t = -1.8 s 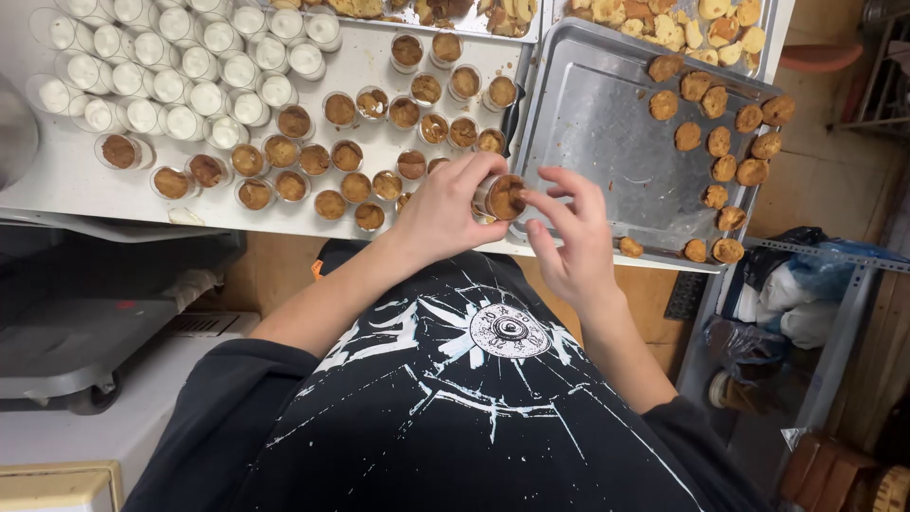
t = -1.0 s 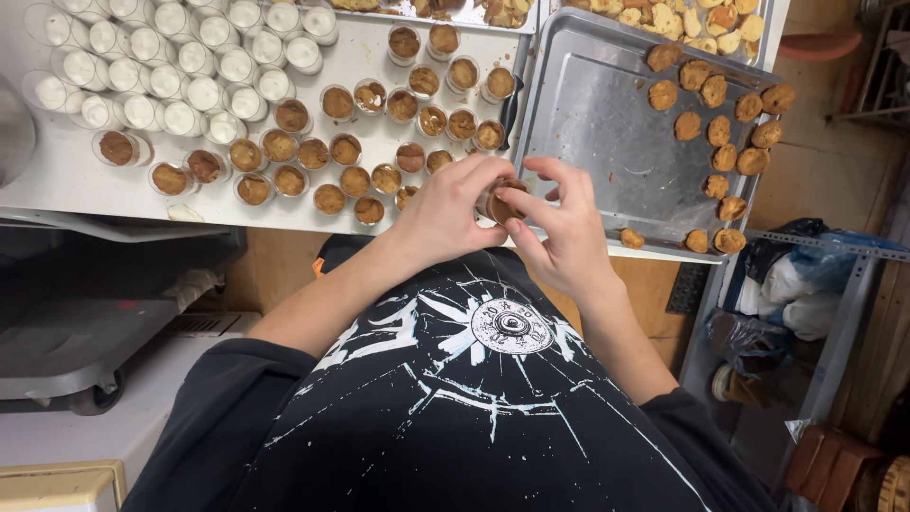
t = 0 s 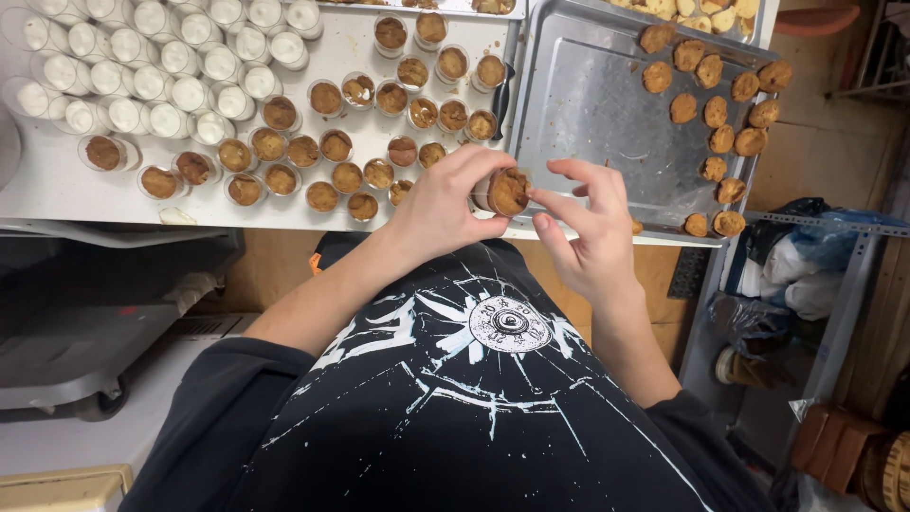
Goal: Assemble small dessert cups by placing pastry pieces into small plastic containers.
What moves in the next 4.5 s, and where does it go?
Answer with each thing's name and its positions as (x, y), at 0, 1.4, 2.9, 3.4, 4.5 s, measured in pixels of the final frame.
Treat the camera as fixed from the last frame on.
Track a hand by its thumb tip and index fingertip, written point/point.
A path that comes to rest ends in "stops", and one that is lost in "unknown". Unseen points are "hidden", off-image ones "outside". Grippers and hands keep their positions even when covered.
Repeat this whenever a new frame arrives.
clear plastic cup of cream: (502, 191) (499, 194) (420, 79) stops
clear plastic cup of cream: (303, 17) (303, 17) (294, 20) outside (529, 191)
round brown pastry piece: (509, 191) (506, 194) (419, 77) stops
round brown pastry piece: (684, 108) (684, 108) (684, 108) (684, 108) (650, 129)
left hand: (505, 218)/(510, 165) (511, 229)/(523, 166) (319, 41)/outside (271, 8)/outside (516, 216)/(500, 172)
right hand: (534, 214)/(533, 192) (524, 220)/(516, 188) (592, 233)/(591, 208) (668, 217)/(675, 207) (639, 130)/(644, 118)

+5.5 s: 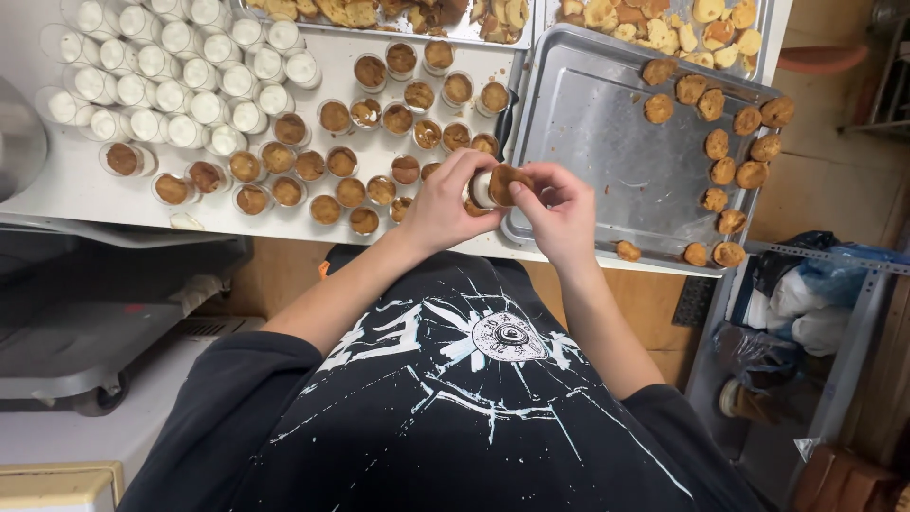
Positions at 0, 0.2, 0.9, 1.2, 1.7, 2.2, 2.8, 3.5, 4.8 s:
clear plastic cup of cream: (486, 189) (486, 189) (492, 192) (497, 194) (504, 198) (511, 201) stops
round brown pastry piece: (505, 185) (512, 184) (510, 191) (513, 195) (516, 198) (522, 201) (526, 203) (526, 205) (520, 200)
left hand: (503, 210)/(493, 164) (501, 213)/(492, 165) (504, 218)/(498, 167) (507, 217)/(502, 168) (508, 223)/(506, 175) (514, 226)/(512, 176) (520, 235)/(517, 178) (518, 230)/(519, 179) (513, 226)/(515, 176)
right hand: (515, 187)/(519, 174) (525, 181)/(529, 161) (511, 188)/(521, 173) (507, 196)/(526, 154) (507, 205)/(521, 158) (528, 222)/(530, 189) (512, 232)/(511, 201) (523, 227)/(529, 190) (530, 224)/(539, 199)

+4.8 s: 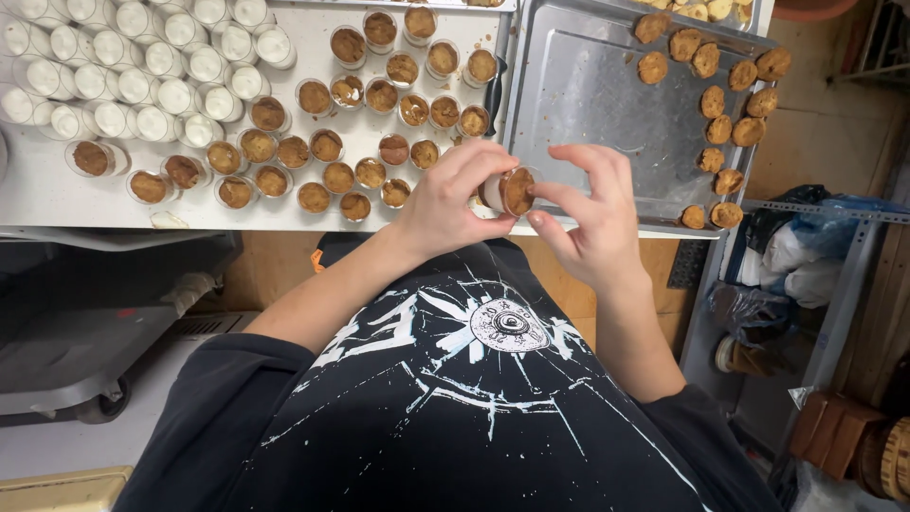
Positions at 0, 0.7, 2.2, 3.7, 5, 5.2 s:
clear plastic cup of cream: (509, 191) (292, 52) (247, 40) stops
clear plastic cup of cream: (252, 11) (252, 11) (456, 134) (523, 168) (551, 179) (548, 180)
round brown pastry piece: (518, 191) (292, 48) (244, 37) stops
round brown pastry piece: (651, 67) (651, 67) (651, 67) (637, 87) (626, 172) (615, 178)
left hand: (511, 217)/(511, 164) (312, 74)/(282, 32) (468, 148)/(467, 104) (539, 191)/(526, 143) (562, 209)/(570, 147) (561, 209)/(567, 148)
right hand: (528, 213)/(536, 188) (546, 234)/(547, 215) (668, 136)/(671, 133) (620, 96)/(617, 83) (582, 170)/(580, 158) (573, 174)/(573, 161)

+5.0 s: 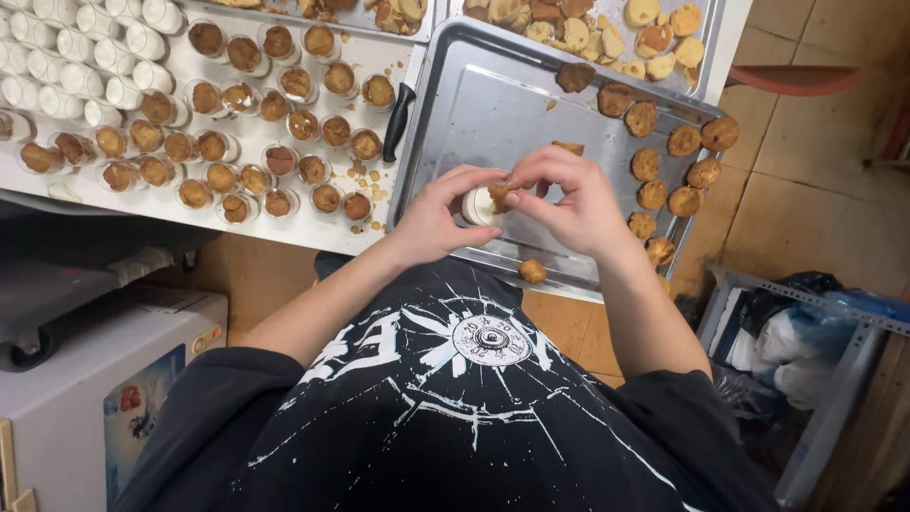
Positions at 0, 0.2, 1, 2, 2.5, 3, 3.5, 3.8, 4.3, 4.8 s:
clear plastic cup of cream: (483, 205) (477, 208) (476, 211) (453, 202) (447, 200) (447, 202) (448, 204) (449, 207) stops
round brown pastry piece: (499, 196) (492, 199) (492, 204) (460, 193) (457, 189) (454, 193) (454, 194) (457, 198) (452, 199) (448, 211)
torn brown pastry half: (569, 148) (569, 148) (569, 148) (560, 159) (484, 210) (468, 207) (473, 212) (474, 214) (470, 215) (469, 220)
left hand: (496, 235)/(506, 176) (494, 236)/(503, 178) (493, 237)/(505, 181) (480, 225)/(473, 175) (488, 222)/(476, 175) (483, 222)/(472, 175) (488, 224)/(472, 176) (492, 225)/(478, 179) (496, 235)/(478, 179) (489, 238)/(482, 184)
right hand: (512, 200)/(512, 187) (504, 202)/(504, 190) (519, 216)/(495, 192) (562, 168)/(571, 157) (498, 215)/(499, 201) (478, 211)/(479, 199) (507, 194)/(514, 175) (493, 200)/(504, 174) (487, 231)/(491, 211) (476, 235)/(472, 201)

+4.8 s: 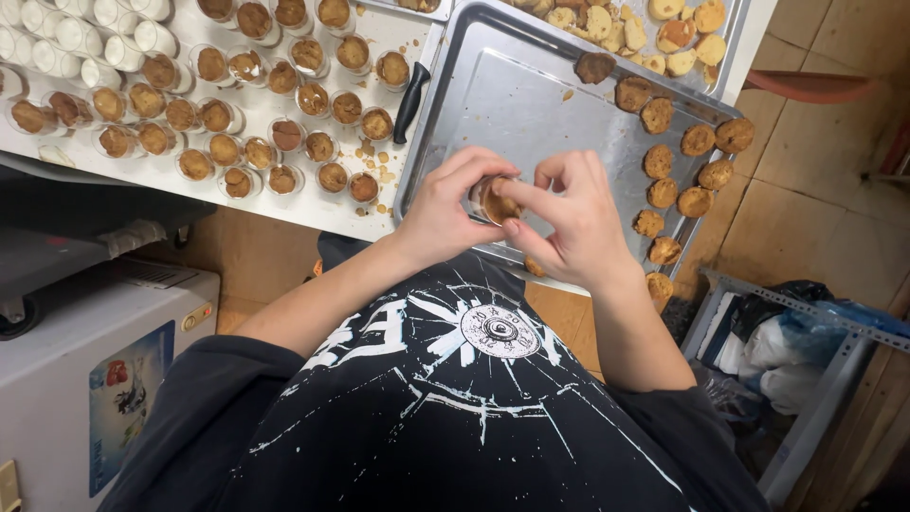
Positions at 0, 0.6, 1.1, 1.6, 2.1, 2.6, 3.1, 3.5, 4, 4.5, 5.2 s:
clear plastic cup of cream: (496, 199) (499, 203) (500, 205) (487, 194) (275, 71) (272, 5) (198, 29) stops
clear plastic cup of cream: outside outside outside outside outside outside outside outside (563, 123) (609, 208) (630, 225)
round brown pastry piece: (498, 196) (504, 197) (504, 199) (490, 188) (274, 67) (273, 2) (193, 24) stops
round brown pastry piece: (647, 223) (647, 223) (647, 223) (647, 223) (647, 223) (647, 223) (647, 223) (647, 223) (647, 223) (740, 214) (785, 237)
left hand: (514, 229)/(513, 173) (516, 232)/(523, 172) (515, 232)/(525, 173) (520, 221)/(514, 161) (324, 90)/(280, 53) (305, 47)/outside (294, 12)/outside outside (485, 167)/(484, 120) (546, 238)/(549, 193) (574, 243)/(588, 199)
right hand: (505, 225)/(503, 190) (521, 229)/(525, 209) (515, 238)/(520, 217) (518, 238)/(511, 205) (567, 192)/(562, 169) (513, 210)/(516, 192) (569, 233)/(569, 220) (640, 268)/(639, 269) (679, 227)/(693, 222) (631, 214)/(650, 213) (590, 220)/(604, 202)

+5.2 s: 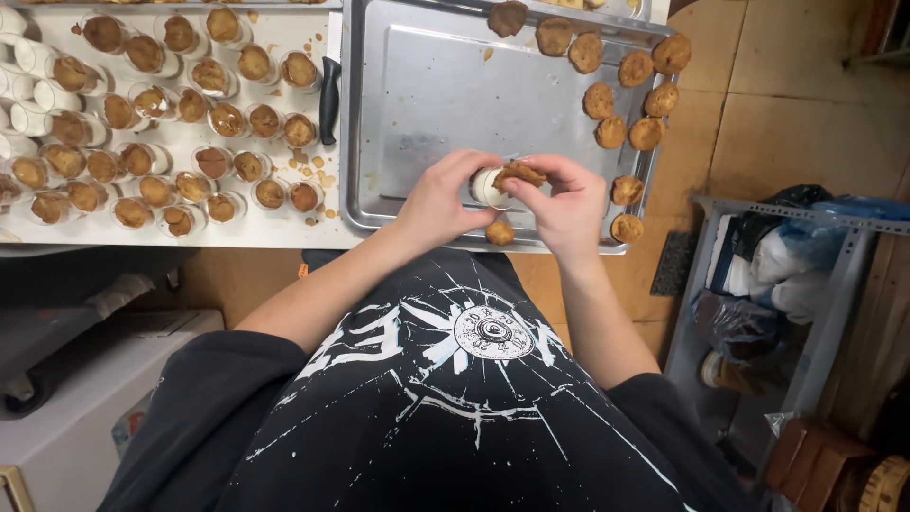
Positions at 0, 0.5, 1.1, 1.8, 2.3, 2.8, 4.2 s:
clear plastic cup of cream: (491, 186) (482, 181) (483, 189) (488, 187) (486, 187) (490, 190) (303, 41)
round brown pastry piece: (519, 175) (491, 182) (479, 193) (486, 187) (484, 188) (488, 191) (295, 39)
left hand: (496, 212)/(498, 165) (488, 206)/(487, 158) (491, 212)/(490, 163) (493, 212)/(496, 160) (489, 215)/(496, 159) (493, 218)/(498, 165) (345, 63)/(320, 21)
right hand: (509, 186)/(518, 165) (486, 189)/(502, 172) (503, 182)/(500, 168) (495, 226)/(501, 185) (485, 239)/(492, 194) (499, 235)/(508, 197) (500, 206)/(498, 202)

